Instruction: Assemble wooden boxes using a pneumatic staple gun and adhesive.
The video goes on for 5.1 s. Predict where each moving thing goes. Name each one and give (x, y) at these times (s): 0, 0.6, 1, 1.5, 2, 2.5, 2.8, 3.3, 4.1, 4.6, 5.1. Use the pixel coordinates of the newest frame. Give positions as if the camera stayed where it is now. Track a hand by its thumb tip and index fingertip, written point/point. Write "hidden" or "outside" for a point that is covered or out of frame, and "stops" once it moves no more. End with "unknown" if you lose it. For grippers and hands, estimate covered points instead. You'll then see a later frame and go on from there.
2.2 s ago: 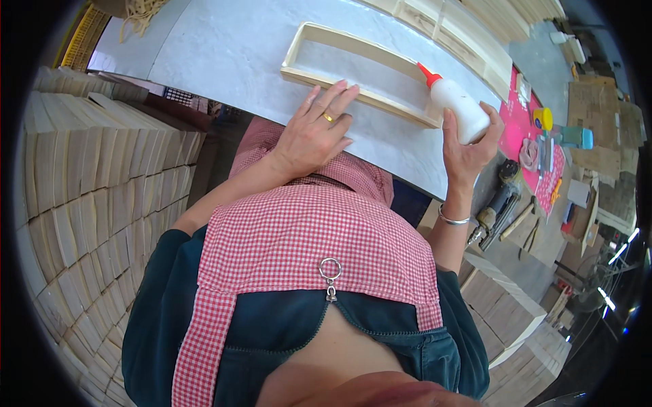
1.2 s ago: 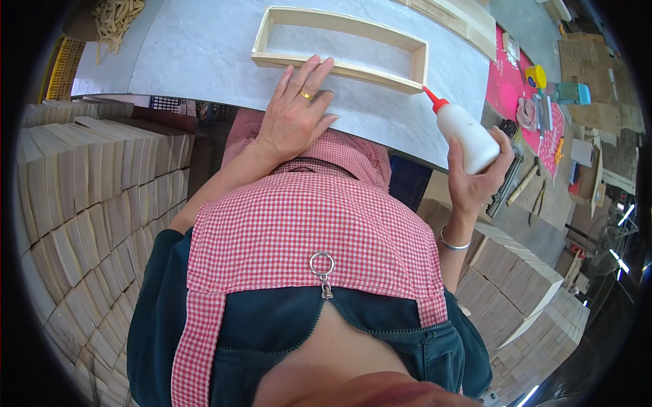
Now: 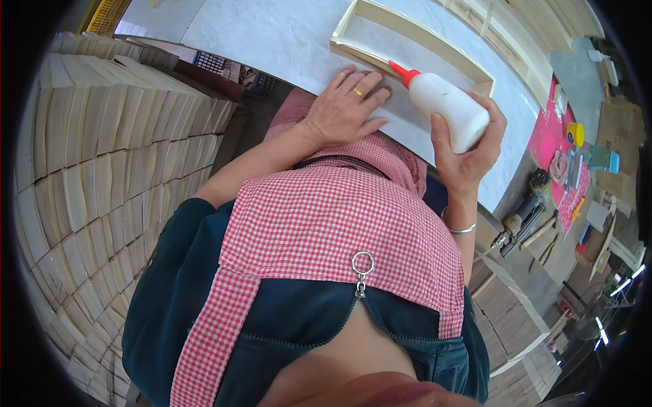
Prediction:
white glue bottle with red nozzle: (446, 109) (501, 167) (525, 166) (558, 113) (557, 127) stops
folded wooden box frame: (416, 53) (416, 53) (416, 53) (416, 53) (411, 67) (410, 65) (411, 66) (410, 66) (420, 67) stops
left hand: (383, 118)/(385, 90) (378, 117)/(379, 91) (367, 114)/(374, 93) (310, 48)/(313, 44) (331, 38)/(332, 46) (330, 41)/(336, 42) (331, 45)/(332, 46) (327, 47)/(331, 49) (335, 48)/(340, 19) (342, 51)/(333, 37) (330, 47)/(328, 49)
right hand: (431, 117)/(475, 93) (492, 171)/(526, 166) (524, 173)/(543, 178) (553, 119)/(560, 133) (488, 111)/(479, 110) (485, 112)/(479, 112) (483, 115)/(480, 114) (475, 117)/(484, 100) (479, 119)/(487, 100) (478, 119)/(487, 96) (471, 120)/(479, 104)

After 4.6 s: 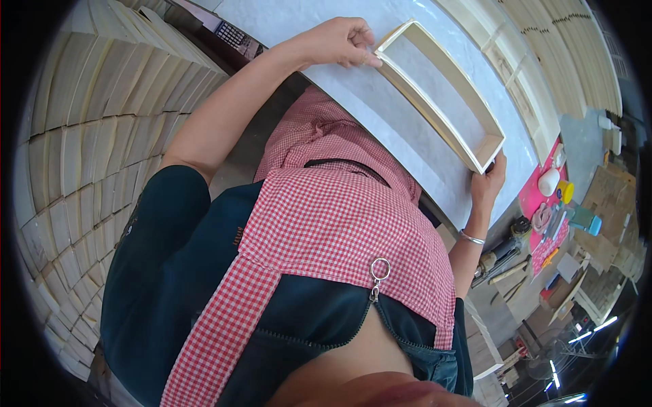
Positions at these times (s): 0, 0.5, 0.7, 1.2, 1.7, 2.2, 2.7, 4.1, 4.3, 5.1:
folded wooden box frame: (441, 96) (440, 98) (443, 99) (443, 98) (443, 98) (443, 98) (443, 98) (416, 98) (417, 98) (432, 119)
flat wooden base panel: hidden hidden hidden (452, 385) (452, 385) (463, 385) (578, 221) (433, 81) (437, 78) (455, 102)
left hand: (376, 66)/(371, 48) (366, 59)/(362, 59) (346, 57)/(351, 51) (300, 16)/(306, 18) outside outside (317, 6)/(324, 7) (376, 56)/(374, 47) (375, 56)/(372, 48) (363, 49)/(361, 38)
right hand: (480, 158)/(494, 139) (474, 158)/(485, 145) (477, 152)/(488, 134) (540, 205)/(542, 207) (537, 326)/(538, 338) (471, 381)/(452, 390) (545, 250)/(578, 254) (459, 128)/(481, 84) (458, 131)/(482, 85) (478, 174)/(479, 173)

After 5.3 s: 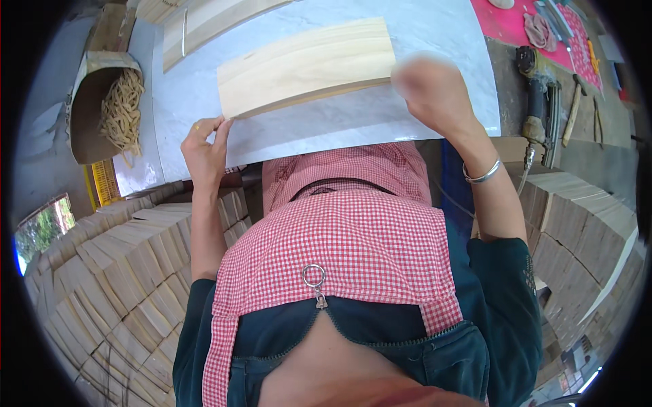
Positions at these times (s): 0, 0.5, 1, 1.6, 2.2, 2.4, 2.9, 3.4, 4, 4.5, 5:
folded wooden box frame: (309, 97) (316, 95) (311, 87) (311, 89) (315, 90) (314, 89) (314, 91) (314, 88) (317, 83) hidden hidden
pneumatic staple gun: (538, 95) (538, 95) (538, 95) (538, 95) (538, 95) (538, 95) (539, 95) (545, 93) (483, 95) (477, 67) (473, 60)
left hand: (228, 124)/(222, 119) (235, 127)/(221, 125) (361, 85)/(343, 63) (362, 85)/(345, 62) (371, 82)/(351, 61) (375, 79)/(356, 60) (382, 80)/(360, 60) (383, 84)/(365, 65) (387, 84)/(373, 62) (388, 75)/(375, 51) (388, 71)/(377, 47)
right hand: (406, 78)/(407, 78) (407, 56)/(407, 55) (382, 31)/(384, 33) (400, 46)/(398, 38) (410, 81)/(406, 77) (408, 81)/(404, 76) (530, 92)/(552, 88) (533, 98)/(542, 102) (462, 121)/(473, 121) (453, 90)/(467, 101) (452, 80)/(467, 92)

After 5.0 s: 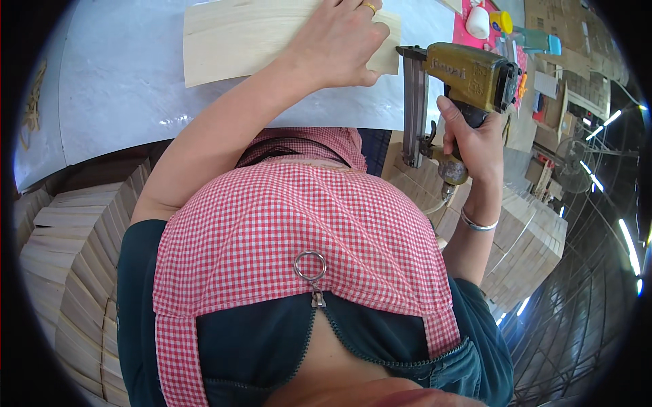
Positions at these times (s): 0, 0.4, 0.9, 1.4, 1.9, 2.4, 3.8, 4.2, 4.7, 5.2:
folded wooden box frame: hidden hidden hidden (298, 72) (352, 58) (352, 59) (276, 34) stops
flat wooden base panel: (287, 39) (288, 38) (289, 39) (295, 35) (356, 26) (358, 27) (346, 13) (347, 13) (316, 3) (308, 1)
pneumatic staple gun: (461, 92) (466, 63) (463, 52) (476, 84) (459, 98) (452, 93) (392, 88) (384, 90) (373, 54) (365, 43)
left hand: (378, 66)/(375, 39) (371, 63)/(371, 38) (368, 62)/(367, 38) (234, 64)/(234, 13) (293, 63)/(292, 12) (299, 63)/(298, 16) (287, 64)/(284, 17) (290, 64)/(289, 11) (290, 66)/outside (294, 65)/outside
right hand: (442, 103)/(446, 113) (453, 71)/(456, 81) (449, 56)/(456, 69) (458, 92)/(461, 101) (445, 113)/(450, 118) (436, 107)/(442, 116) (371, 123)/(384, 110) (357, 121)/(373, 114) (352, 86)/(370, 70) (349, 78)/(367, 67)

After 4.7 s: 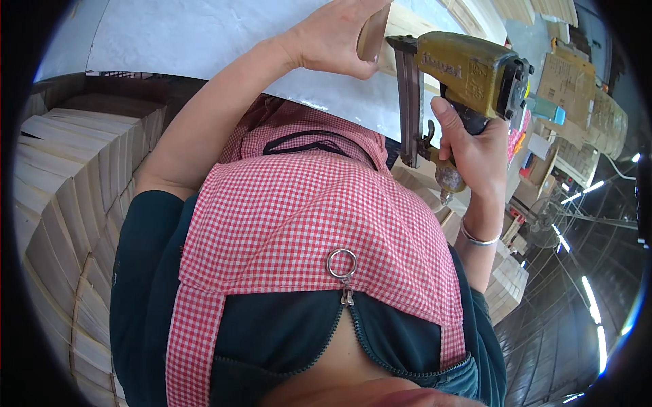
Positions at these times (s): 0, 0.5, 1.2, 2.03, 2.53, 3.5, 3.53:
folded wooden box frame: (375, 36) (373, 37) (393, 46) (423, 69) (416, 61) outside outside
flat wooden base panel: (413, 26) (408, 22) (417, 44) (429, 58) (430, 60) outside outside
pneumatic staple gun: (458, 90) (458, 82) (476, 50) (504, 69) (494, 76) (479, 139) (478, 134)
left hand: (371, 68)/(397, 3) (376, 69)/(394, 0) (379, 51)/outside (402, 67)/(413, 26) (405, 69)/(419, 45) (186, 20)/(188, 9) (164, 32)/(161, 21)
right hand: (434, 107)/(443, 99) (436, 100)/(443, 96) (459, 61)/(468, 74) (495, 75)/(497, 90) (490, 81)/(491, 96) (470, 142)/(484, 139) (470, 141)/(484, 138)

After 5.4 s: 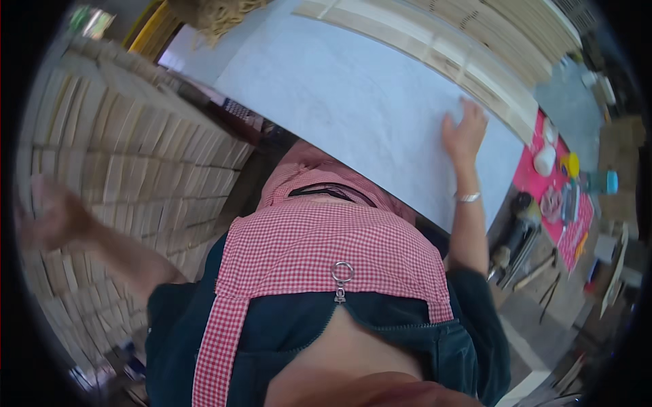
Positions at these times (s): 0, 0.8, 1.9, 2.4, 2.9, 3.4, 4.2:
grooved folding wooden strip: (428, 51) (408, 65) (389, 97) (391, 98) (390, 96) (387, 100) (359, 117)
right hand: (450, 119)/(459, 101) (497, 137)/(499, 123) (377, 120)/(389, 113) (376, 117)/(390, 115) (356, 112)/(355, 98) (329, 116)/(316, 105) (281, 13)/(286, 13)

